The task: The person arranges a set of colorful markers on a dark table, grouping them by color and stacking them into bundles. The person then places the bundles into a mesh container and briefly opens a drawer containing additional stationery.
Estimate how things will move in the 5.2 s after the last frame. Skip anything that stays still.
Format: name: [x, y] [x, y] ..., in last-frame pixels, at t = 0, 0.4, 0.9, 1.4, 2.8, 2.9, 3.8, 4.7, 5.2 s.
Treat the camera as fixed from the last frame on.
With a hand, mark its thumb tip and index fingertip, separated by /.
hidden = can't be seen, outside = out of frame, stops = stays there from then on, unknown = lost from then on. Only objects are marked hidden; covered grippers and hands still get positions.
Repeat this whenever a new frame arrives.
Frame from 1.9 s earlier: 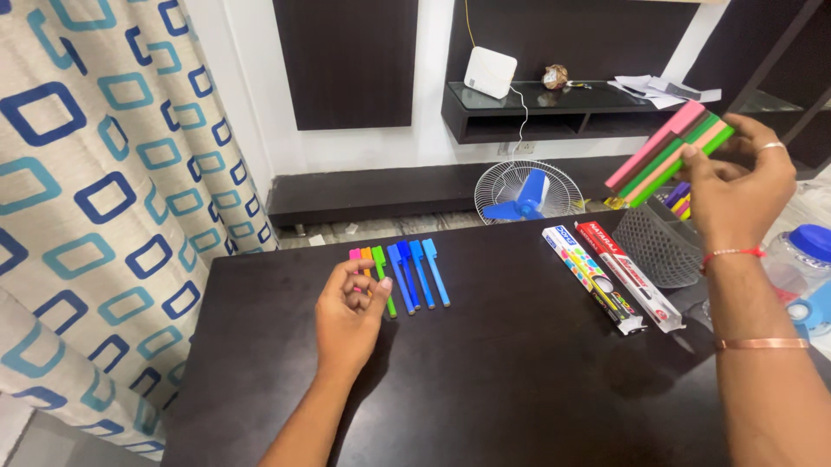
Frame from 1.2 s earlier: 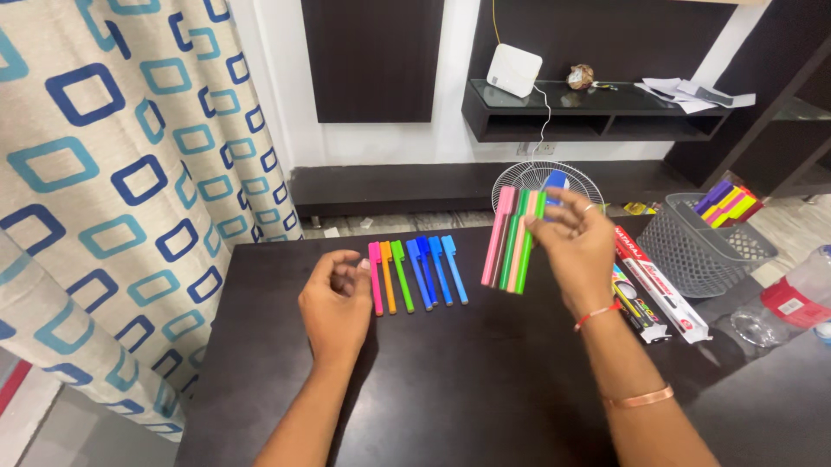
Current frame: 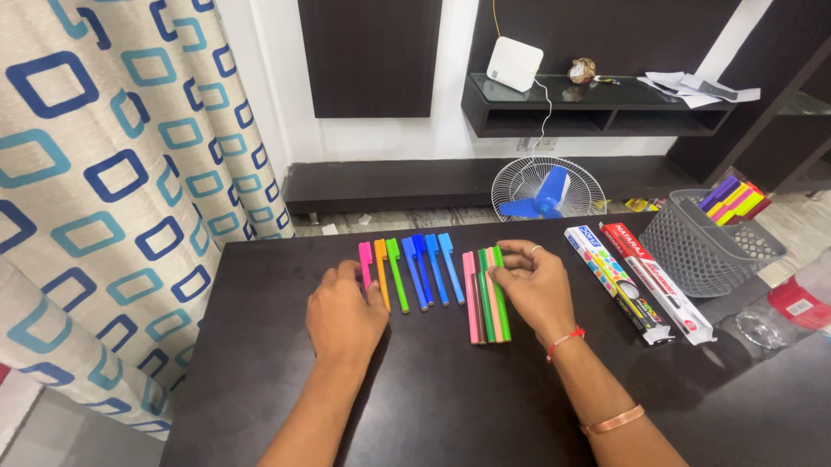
bundle of pink, brown and green markers: [486, 296] [488, 295] [489, 293] [475, 297] [472, 302] [470, 302] [618, 188] [764, 178] [733, 195]
bright pink marker: [366, 272] [356, 269] [355, 239] [418, 281] [444, 312] [444, 312] [592, 170] [744, 164] [712, 187]
left hand: [372, 286]/[358, 270] [357, 284]/[333, 259] [351, 264]/[347, 245] [424, 294]/[388, 232] [455, 328]/[430, 252] [454, 328]/[429, 252] [438, 301]/[419, 264] [437, 299]/[429, 274] [436, 298]/[430, 276]
right hand: [494, 270]/[498, 247] [496, 270]/[500, 245] [497, 267]/[505, 241] [484, 268]/[482, 237] [468, 272]/[467, 242] [470, 277]/[467, 243] [644, 178]/[662, 148] [773, 175]/[799, 158] [737, 205]/[757, 193]

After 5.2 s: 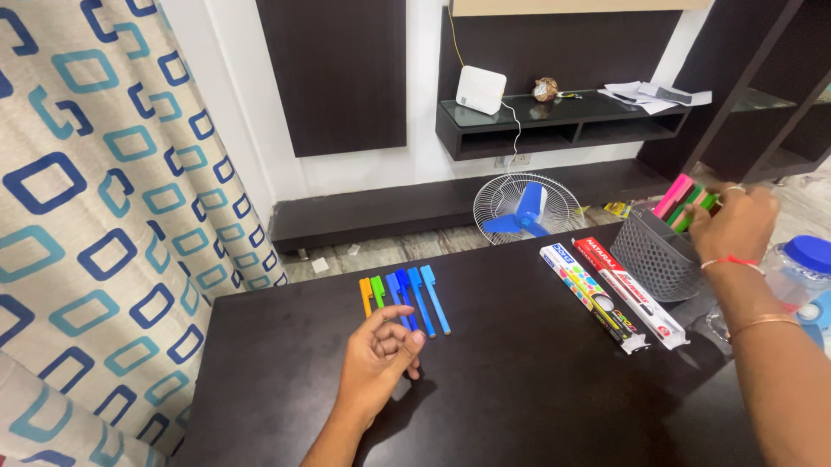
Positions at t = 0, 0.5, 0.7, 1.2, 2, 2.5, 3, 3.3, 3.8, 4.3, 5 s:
orange marker: [367, 300] [367, 300] [367, 300] [367, 300] [367, 300] [367, 300] [367, 319] [361, 321] [358, 327] [336, 309] [341, 316]
light blue marker: [436, 300] [436, 300] [436, 300] [432, 308] [444, 320] [454, 313] [452, 306] [448, 306] [450, 306] [446, 304] [429, 310]
left hand: [421, 336]/[415, 313] [422, 335]/[415, 313] [421, 336]/[413, 312] [413, 331]/[398, 304] [362, 321]/[351, 305] [361, 322]/[351, 306] [376, 333]/[370, 307] [376, 331]/[370, 332] [364, 337]/[354, 330] [341, 320]/[334, 309] [341, 301]/[353, 301]
right hand: [695, 212]/[711, 200] [675, 215]/[680, 200] [598, 220]/[602, 202] [440, 299]/[442, 280] [450, 316]/[459, 299] [459, 313]/[464, 301] [457, 308]/[461, 298] [457, 308]/[461, 297] [457, 307]/[461, 296] [455, 306]/[460, 294] [440, 304]/[442, 289]

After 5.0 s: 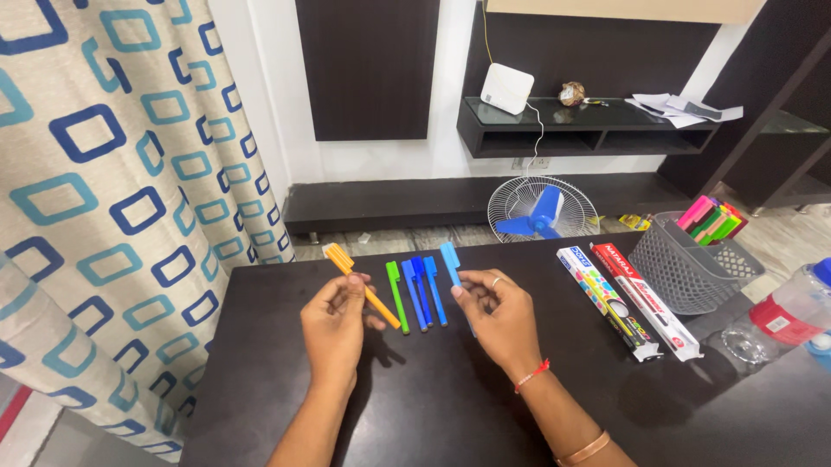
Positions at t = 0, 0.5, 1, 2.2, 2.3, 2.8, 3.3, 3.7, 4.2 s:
orange marker: [364, 287] [366, 296] [367, 300] [369, 302] [369, 302] [389, 304] [393, 306] [397, 311] [416, 325]
light blue marker: [457, 284] [449, 288] [446, 290] [444, 291] [445, 291] [434, 305] [420, 320] [423, 321] [428, 322]
left hand: [359, 278]/[370, 279] [357, 275]/[360, 265] [356, 277]/[360, 271] [358, 279]/[363, 272] [358, 279]/[363, 273] [377, 283]/[376, 266] [385, 286]/[371, 257] [392, 291]/[379, 257] [411, 304]/[402, 270]
right hand: [456, 290]/[458, 276] [446, 293]/[448, 277] [443, 295]/[443, 279] [443, 296]/[444, 280] [443, 297]/[444, 281] [432, 310]/[430, 285] [418, 325]/[411, 303] [418, 326]/[413, 307] [421, 321]/[416, 303]

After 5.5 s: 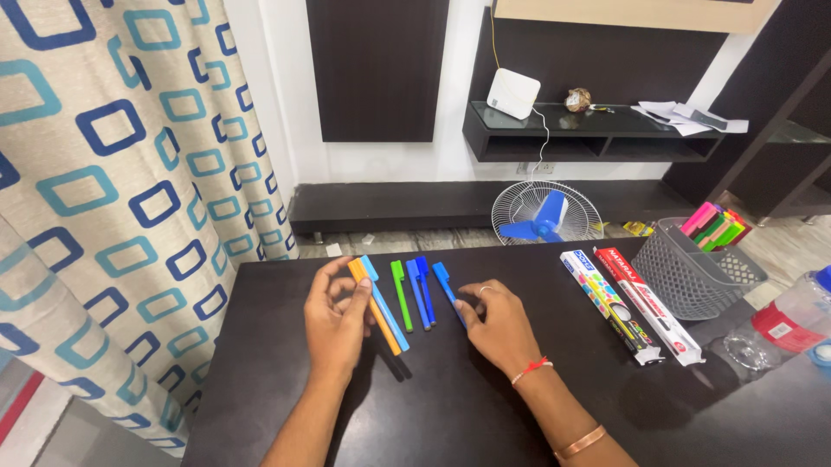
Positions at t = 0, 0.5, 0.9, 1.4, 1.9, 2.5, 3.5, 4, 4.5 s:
orange marker: [375, 309] [376, 308] [371, 304] [372, 299] [373, 300] [382, 305] [400, 319] [390, 312] [355, 319]
light blue marker: [384, 305] [385, 304] [382, 301] [381, 295] [381, 295] [391, 300] [407, 313] [399, 307] [363, 315]
medium blue marker: [451, 294] [458, 290] [468, 266] [411, 284] [389, 309] [392, 315] [403, 312] [397, 308] [363, 316]
left hand: [368, 282]/[354, 261] [369, 282]/[355, 260] [363, 278]/[348, 258] [357, 275]/[339, 255] [358, 274]/[342, 253] [373, 280]/[361, 251] [395, 293]/[388, 259] [381, 285]/[367, 254] [350, 291]/[340, 269]
right hand: [459, 304]/[461, 291] [470, 305]/[470, 291] [481, 290]/[484, 270] [434, 313]/[428, 287] [418, 332]/[407, 308] [420, 334]/[409, 310] [423, 328]/[415, 312] [451, 296]/[443, 284] [442, 322]/[424, 302]

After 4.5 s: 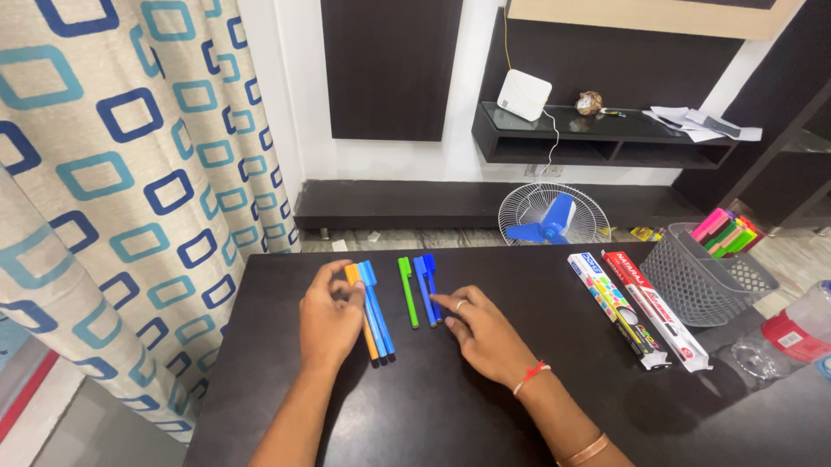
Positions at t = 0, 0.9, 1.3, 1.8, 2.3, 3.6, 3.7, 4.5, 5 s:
orange marker: [364, 314] [366, 315] [366, 315] [366, 309] [371, 304] [390, 307] [390, 307] [405, 317] [414, 325]
light blue marker: [371, 310] [374, 312] [374, 311] [374, 305] [380, 300] [400, 303] [400, 303] [413, 312] [421, 320]
medium blue marker: [379, 307] [382, 309] [382, 309] [382, 302] [388, 296] [409, 299] [409, 299] [422, 309] [429, 317]
dark blue marker: [432, 287] [459, 300] [463, 301] [483, 283] [482, 267] [422, 317] [422, 317] [432, 315] [434, 315]
left hand: [359, 286]/[350, 264] [363, 288]/[353, 266] [363, 286]/[353, 265] [361, 280]/[351, 261] [365, 275]/[355, 251] [384, 279]/[374, 251] [384, 279]/[374, 249] [399, 290]/[399, 257] [408, 299]/[411, 263]
right hand: [450, 320]/[433, 300] [463, 308]/[469, 300] [470, 314]/[473, 299] [488, 295]/[491, 286] [484, 283]/[487, 271] [430, 327]/[424, 311] [432, 327]/[424, 310] [434, 324]/[427, 306] [436, 320]/[431, 306]

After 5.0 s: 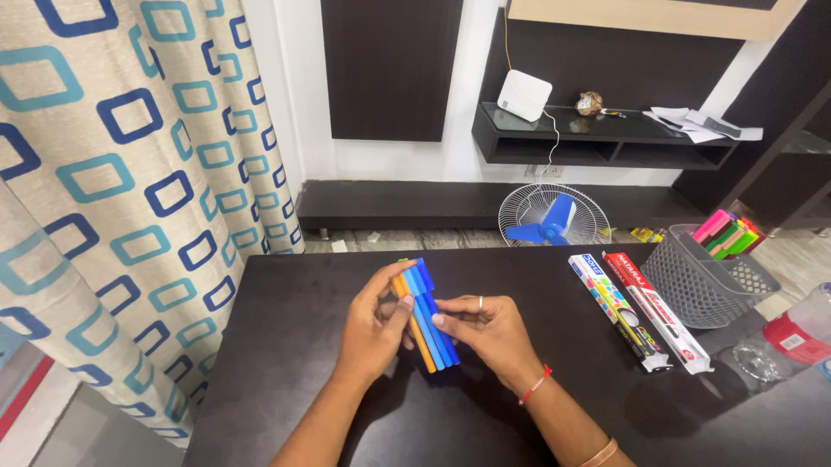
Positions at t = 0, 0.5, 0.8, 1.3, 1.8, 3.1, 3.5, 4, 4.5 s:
orange marker: [415, 326] [408, 320] [404, 318] [408, 319] [386, 308] [373, 308] [372, 307] [372, 306] [386, 314]
light blue marker: [423, 320] [415, 315] [412, 313] [416, 313] [394, 303] [381, 304] [379, 304] [379, 301] [393, 308]
medium blue marker: [431, 318] [423, 311] [421, 309] [424, 310] [401, 299] [387, 300] [386, 300] [387, 297] [401, 304]
dark blue marker: [439, 315] [432, 308] [429, 307] [433, 307] [409, 295] [395, 295] [394, 295] [394, 293] [408, 300]
periwinkle blue marker: [426, 276] [426, 276] [426, 276] [426, 276] [426, 276] [454, 310] [463, 307] [450, 296] [434, 317]
left hand: [410, 300]/[413, 263] [404, 292]/[403, 256] [399, 290]/[399, 256] [404, 291]/[405, 257] [377, 279]/[371, 249] [359, 278]/[347, 258] [359, 278]/[347, 258] [360, 278]/[348, 254] [378, 281]/[381, 249]
right hand: [438, 321]/[432, 307] [435, 320]/[428, 307] [434, 321]/[428, 311] [436, 320]/[430, 311] [458, 305]/[445, 292] [455, 323]/[456, 306] [470, 319]/[467, 308] [458, 313]/[456, 300] [439, 326]/[434, 310]

